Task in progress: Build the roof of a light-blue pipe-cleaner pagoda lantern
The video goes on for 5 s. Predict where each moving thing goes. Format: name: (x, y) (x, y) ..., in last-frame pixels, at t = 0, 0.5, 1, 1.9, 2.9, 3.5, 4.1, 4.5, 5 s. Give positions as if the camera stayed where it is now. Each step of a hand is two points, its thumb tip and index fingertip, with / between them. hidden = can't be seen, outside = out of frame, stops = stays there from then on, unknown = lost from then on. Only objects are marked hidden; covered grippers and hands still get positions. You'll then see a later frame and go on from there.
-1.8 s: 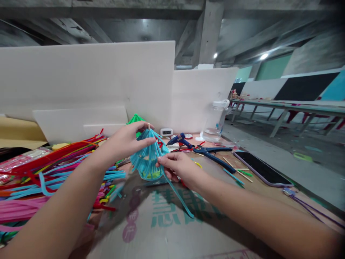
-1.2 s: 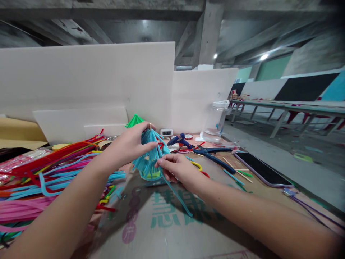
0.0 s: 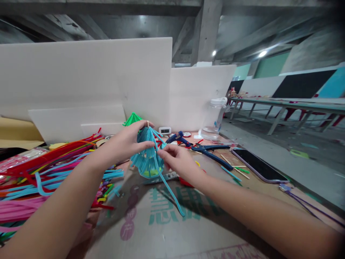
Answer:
left hand: (155, 143)/(154, 128) (157, 146)/(159, 124) (152, 144)/(153, 123) (154, 146)/(157, 124) (149, 139)/(151, 122) (127, 115)/(128, 123) (125, 110)/(125, 121) (134, 119)/(130, 123) (141, 127)/(141, 122)
right hand: (156, 152)/(159, 157) (159, 152)/(156, 148) (155, 153)/(155, 151) (157, 153)/(157, 154) (161, 146)/(161, 151) (173, 149)/(172, 150) (172, 151)/(170, 151) (172, 152)/(170, 151) (174, 138)/(172, 149)

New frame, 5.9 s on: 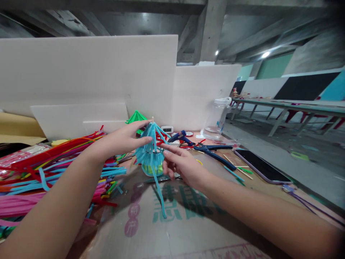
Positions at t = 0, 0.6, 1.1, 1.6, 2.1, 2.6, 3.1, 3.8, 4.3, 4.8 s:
light-blue pipe-cleaner pagoda lantern: (151, 151) (156, 150) (155, 150) (157, 150) (156, 150) (158, 151) (159, 151) (163, 151) stops
left hand: (155, 138)/(156, 124) (161, 144)/(161, 128) (157, 144)/(158, 131) (158, 139)/(159, 122) (161, 133)/(159, 124) (164, 135)/(162, 126) (160, 133)/(160, 127) (165, 136)/(164, 129) (163, 136)/(164, 130) (160, 128)/(161, 125)
right hand: (162, 151)/(156, 145) (167, 148)/(166, 148) (163, 152)/(164, 151) (169, 147)/(165, 146) (166, 148)/(166, 153) (168, 147)/(169, 153) (173, 143)/(174, 152) (171, 140)/(164, 140) (170, 140)/(163, 140) (175, 134)/(171, 134)

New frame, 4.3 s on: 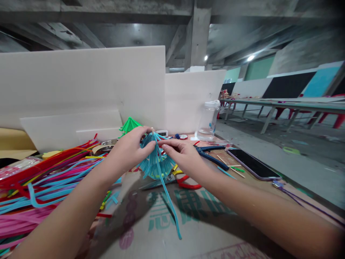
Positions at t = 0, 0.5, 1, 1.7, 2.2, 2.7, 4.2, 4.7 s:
left hand: (154, 142)/(156, 135) (151, 135)/(153, 130) (134, 124)/(132, 131) (154, 140)/(150, 124) (154, 150)/(151, 125) (155, 148)/(150, 127) (157, 151)/(155, 128) (156, 151)/(155, 128)
right hand: (162, 146)/(154, 146) (166, 139)/(163, 139) (173, 131)/(174, 142) (161, 155)/(161, 159) (157, 159)/(157, 159) (157, 159)/(159, 162) (160, 151)/(168, 160) (159, 152)/(165, 160)

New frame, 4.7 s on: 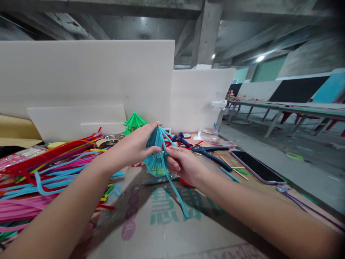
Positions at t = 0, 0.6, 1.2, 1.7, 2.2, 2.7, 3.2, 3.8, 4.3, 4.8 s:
left hand: (161, 147)/(161, 125) (159, 137)/(161, 128) (160, 131)/(161, 126) (141, 120)/(141, 117) (126, 118)/(128, 121) (129, 120)/(131, 124) (126, 122)/(126, 118) (127, 117)/(131, 114) (154, 129)/(147, 118) (157, 133)/(154, 123)
right hand: (164, 149)/(170, 157) (163, 150)/(167, 157) (163, 149)/(167, 157) (174, 141)/(178, 144) (176, 154)/(172, 152) (176, 152)/(174, 155) (175, 150)/(177, 150) (177, 148)/(174, 146) (177, 149)/(172, 142) (175, 155)/(168, 146)

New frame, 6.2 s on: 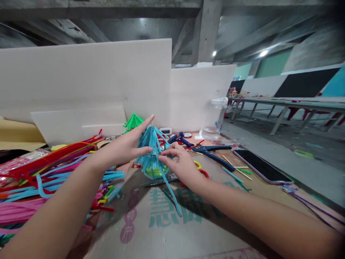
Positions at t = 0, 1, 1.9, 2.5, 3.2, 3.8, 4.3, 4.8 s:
light-blue pipe-cleaner pagoda lantern: (152, 153) (153, 154) (152, 153) (152, 152) (152, 151) (153, 153) (146, 148) (141, 153)
left hand: (154, 150)/(153, 115) (158, 148)/(155, 116) (156, 144)/(151, 119) (145, 139)/(149, 122) (145, 137)/(149, 121) (145, 129)/(146, 128) (129, 122)/(131, 119) (127, 121)/(128, 119)
right hand: (158, 156)/(158, 157) (156, 160)/(157, 162) (161, 153)/(164, 154) (174, 151)/(175, 152) (178, 154)/(182, 157) stops

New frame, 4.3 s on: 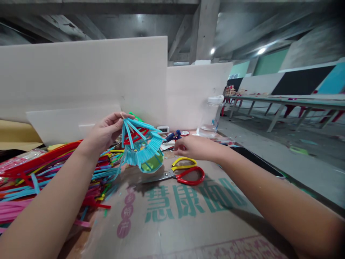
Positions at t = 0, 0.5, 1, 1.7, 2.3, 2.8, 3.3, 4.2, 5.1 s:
light-blue pipe-cleaner pagoda lantern: (142, 146) (137, 151) (144, 145) (141, 149) (140, 150) (139, 150) (137, 150) (138, 154) (138, 153)
scissors with red and yellow handles: (172, 173) (172, 173) (172, 173) (172, 173) (172, 173) (172, 175) (197, 165) (183, 161) hidden
left hand: (125, 120)/(127, 117) (122, 119)/(123, 117) (138, 121)/(137, 119) (137, 119)/(135, 122) (137, 120)/(136, 123) (138, 121)/(137, 124) (136, 121)/(136, 124) (143, 124)/(142, 127) (135, 157)/(140, 121)
right hand: (176, 153)/(177, 153) (175, 153)/(176, 153) (175, 153)/(176, 154) (175, 155)/(176, 155) (188, 175)/(175, 155) (188, 175)/(170, 167) (203, 166)/(192, 168) (189, 174)/(187, 167) unknown

